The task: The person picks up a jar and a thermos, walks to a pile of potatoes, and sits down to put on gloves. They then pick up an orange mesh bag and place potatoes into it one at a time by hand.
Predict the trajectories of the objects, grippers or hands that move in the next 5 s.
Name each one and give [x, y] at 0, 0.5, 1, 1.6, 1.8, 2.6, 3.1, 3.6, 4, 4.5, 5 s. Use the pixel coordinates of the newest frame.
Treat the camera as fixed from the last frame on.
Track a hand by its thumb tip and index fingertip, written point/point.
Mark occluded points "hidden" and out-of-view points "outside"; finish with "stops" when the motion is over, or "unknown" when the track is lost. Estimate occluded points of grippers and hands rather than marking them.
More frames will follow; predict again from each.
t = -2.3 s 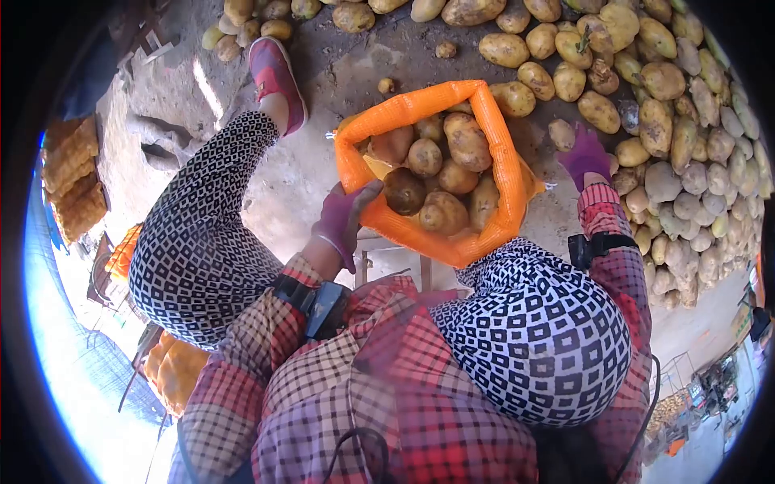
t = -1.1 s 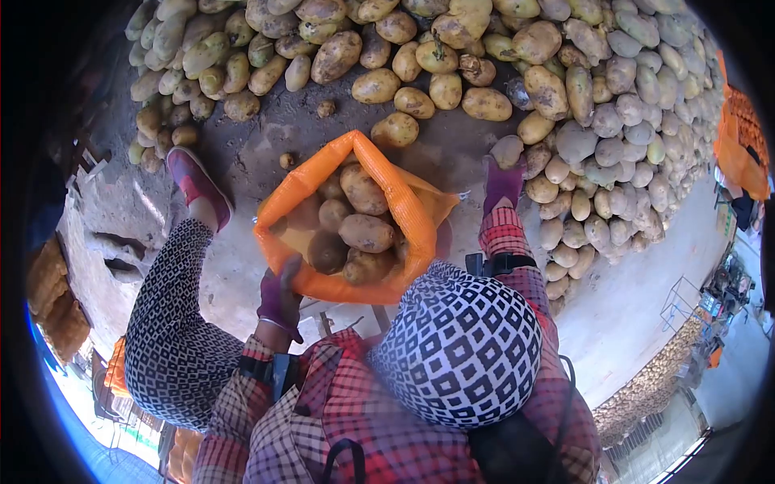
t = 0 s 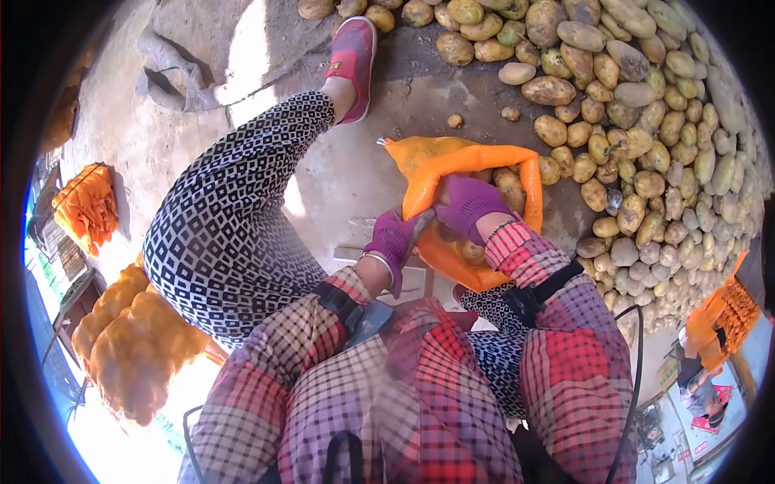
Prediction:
orange mesh bag: [470, 208] [472, 209] [471, 212] [482, 214] [475, 212] [490, 225] [486, 211] [484, 211] [475, 212] [483, 213] [483, 217]
oval yellow potato: [547, 169] [547, 169] [547, 169] [547, 169] [547, 169] [547, 169] [534, 167] [530, 169] [512, 223] [489, 237] [489, 237]
left hand: [430, 210]/[424, 208] [417, 211]/[412, 212] [416, 219]/[404, 216] [467, 190]/[462, 147] [453, 182]/[454, 139] [434, 198]/[419, 181] [450, 171]/[437, 155] [450, 163]/[433, 151] [440, 160]/[428, 148] [446, 165]/[435, 152] [451, 172]/[438, 159]
right hand: [441, 209]/[452, 188] [421, 206]/[422, 199] [434, 219]/[432, 204] [522, 254]/[524, 259] [506, 260]/[514, 254] [536, 253]/[540, 236] [532, 179]/[550, 158] [527, 181]/[545, 163] [525, 244]/[529, 208] [604, 272]/[608, 272] [630, 246]/[636, 257]

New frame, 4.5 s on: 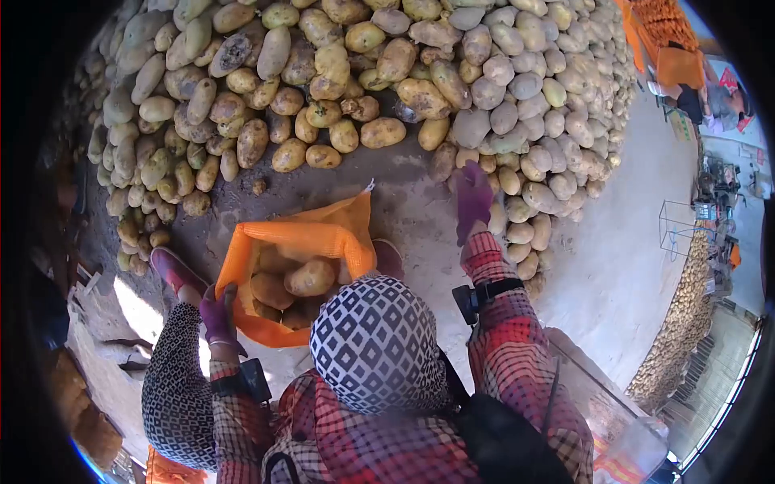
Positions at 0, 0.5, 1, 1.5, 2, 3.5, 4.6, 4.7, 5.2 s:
orange mesh bag: [298, 269] [301, 271] [301, 272] [295, 276] [270, 289] [266, 289] [269, 282] stops
large pale potato: [470, 127] [468, 122] [446, 143] [363, 173] [257, 200] [256, 282] [251, 277] [243, 274] [240, 280]
right hand: [449, 169]/[460, 160] [452, 116]/[475, 112] [439, 138]/[449, 137] [351, 216]/[362, 124] [215, 210]/[230, 205] [230, 282]/[251, 286] [241, 307]/[244, 257] [243, 301]/[245, 257] [253, 289]/[253, 273]

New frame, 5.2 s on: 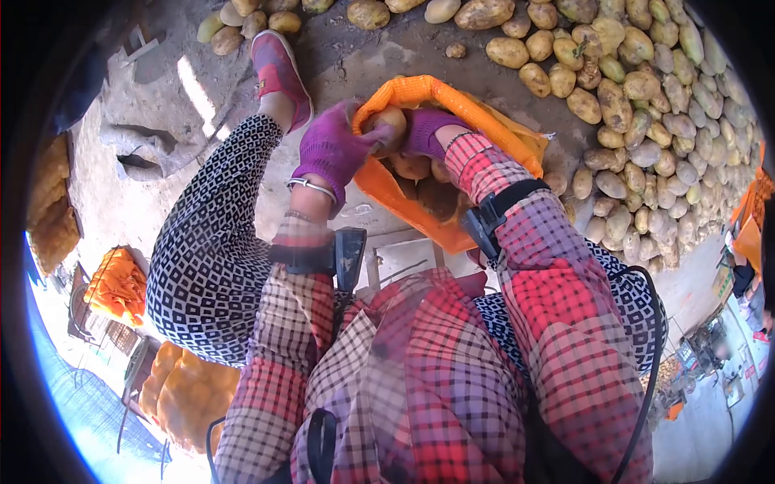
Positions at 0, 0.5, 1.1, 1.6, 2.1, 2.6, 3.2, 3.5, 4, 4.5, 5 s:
orange mesh bag: [446, 160] [444, 159] [453, 167] [456, 161] [462, 157] [454, 164] [462, 155] [451, 167] [439, 157] [440, 153] [449, 152]
large pale potato: [385, 127] [392, 130] [398, 143] hidden hidden hidden hidden hidden hidden hidden hidden
large knobby yellow potato: [642, 85] [642, 85] [642, 85] [642, 85] [642, 85] [642, 85] [609, 39] [601, 79] [429, 107] [417, 108] [419, 97]
left hand: [390, 132]/[360, 107] [395, 140]/[369, 114] [388, 147]/[374, 130] [381, 138]/[370, 125] [381, 139]/[364, 119] [414, 98]/[392, 56] [434, 109]/[424, 73] [411, 103]/[404, 87] [416, 86]/[403, 74] [417, 80]/[405, 70] [418, 79]/[410, 68]
right hand: [394, 147]/[395, 129] [406, 155]/[401, 136] [395, 173]/[413, 148] [384, 154]/[392, 144] [373, 133]/[378, 117] [561, 61]/[559, 63] [617, 47]/[626, 32] [633, 90]/[618, 53] [441, 123]/[441, 94] [432, 158]/[409, 118] [428, 123]/[431, 91]

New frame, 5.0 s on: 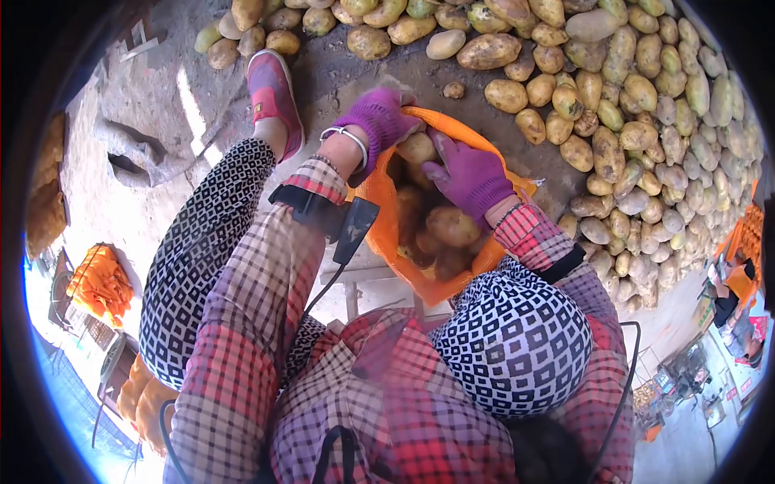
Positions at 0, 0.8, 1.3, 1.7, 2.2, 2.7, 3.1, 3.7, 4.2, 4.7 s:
orange mesh bag: [441, 203] [437, 207] [444, 215] [443, 214] [446, 207] [444, 212] [450, 219] [455, 218] [445, 214] [440, 210]
large knobby yellow potato: [418, 148] [428, 137] [441, 146] [438, 135] [429, 123] hidden hidden hidden hidden hidden
round yellow potato with dark mark: [567, 100] [567, 100] [567, 100] [567, 100] [567, 100] [567, 100] [567, 100] [566, 99] [581, 118] [416, 166]
left hand: [418, 127]/[412, 112] [425, 149]/[427, 109] [435, 160]/[444, 125] [437, 146]/[438, 111] [433, 137]/[433, 102] [425, 151]/[428, 119] [426, 173]/[436, 132] [419, 158]/[424, 129] [417, 150]/[420, 116] [420, 134]/[423, 109]
right hand: [423, 174]/[430, 139] [450, 169]/[452, 144] [447, 168]/[456, 153] [455, 175]/[456, 139] [453, 169]/[456, 158] [493, 159]/[494, 133] [492, 162]/[494, 141] [573, 124]/[585, 110] [618, 141]/[606, 129] [434, 199]/[422, 177]

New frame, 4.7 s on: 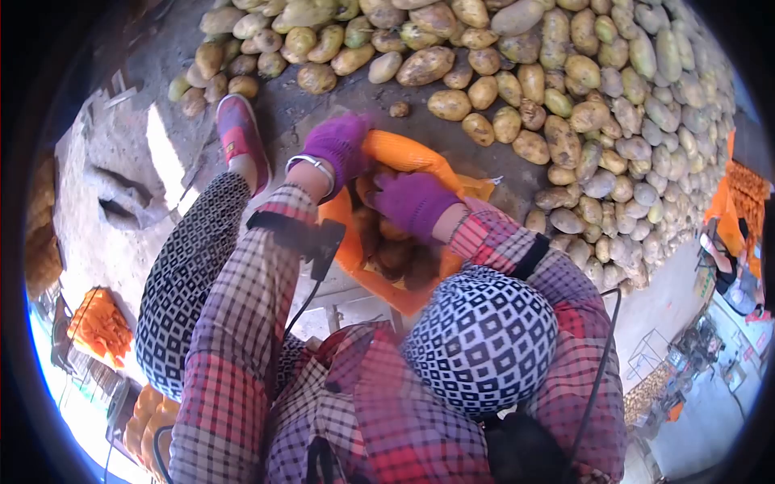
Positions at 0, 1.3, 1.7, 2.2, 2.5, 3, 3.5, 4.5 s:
orange mesh bag: [397, 220] [416, 220] [415, 223] [401, 222] [397, 226] [397, 201] [407, 205] [432, 222]
long muddy yellow potato: [562, 140] [557, 126] [552, 167] [479, 159] [449, 153] [629, 449] hidden hidden
left hand: [369, 153]/[369, 130] [377, 164]/[374, 142] [384, 165]/[383, 143] [392, 162]/[385, 142] [387, 164]/[380, 144] [386, 148]/[377, 129] [385, 137]/[377, 124] [385, 170]/[401, 146]
right hand: [390, 211]/[377, 192] [545, 122]/[577, 135] [588, 180]/[558, 164] [492, 203]/[502, 155] [478, 192]/[443, 175] [599, 459]/[647, 468] outside [574, 171]/[606, 171]

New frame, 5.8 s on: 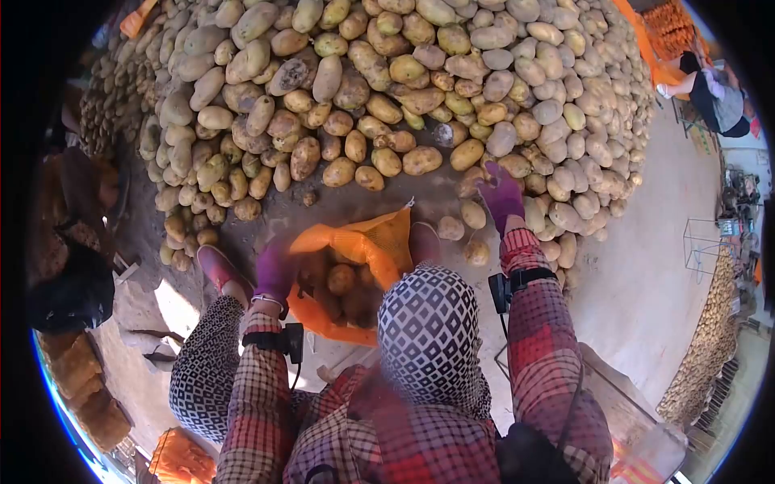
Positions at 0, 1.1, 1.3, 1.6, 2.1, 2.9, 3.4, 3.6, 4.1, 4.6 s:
orange mesh bag: [349, 276] [352, 269] [350, 269] [348, 274] [344, 275] [349, 270] [353, 269] [353, 272] [343, 285] [331, 294]
rotten grey potato: [443, 134] [423, 152] [421, 152] [467, 203] hidden hidden hidden hidden hidden hidden
dirt-crusted beige potato: hidden hidden hidden hidden hidden [501, 137] [492, 132] [487, 151] [434, 177] [302, 291]
left hand: [293, 251]/[293, 235] [298, 254]/[295, 233] [300, 253]/[297, 234] [303, 249]/[297, 233] [300, 235]/[298, 225] [299, 253]/[295, 235] [299, 253]/[296, 234] [300, 253]/[296, 233] [299, 250]/[294, 238] [295, 241]/[293, 231]
right hand: [479, 179]/[489, 162] [434, 168]/[432, 138] [428, 163]/[422, 135] [454, 221]/[476, 182] unknown

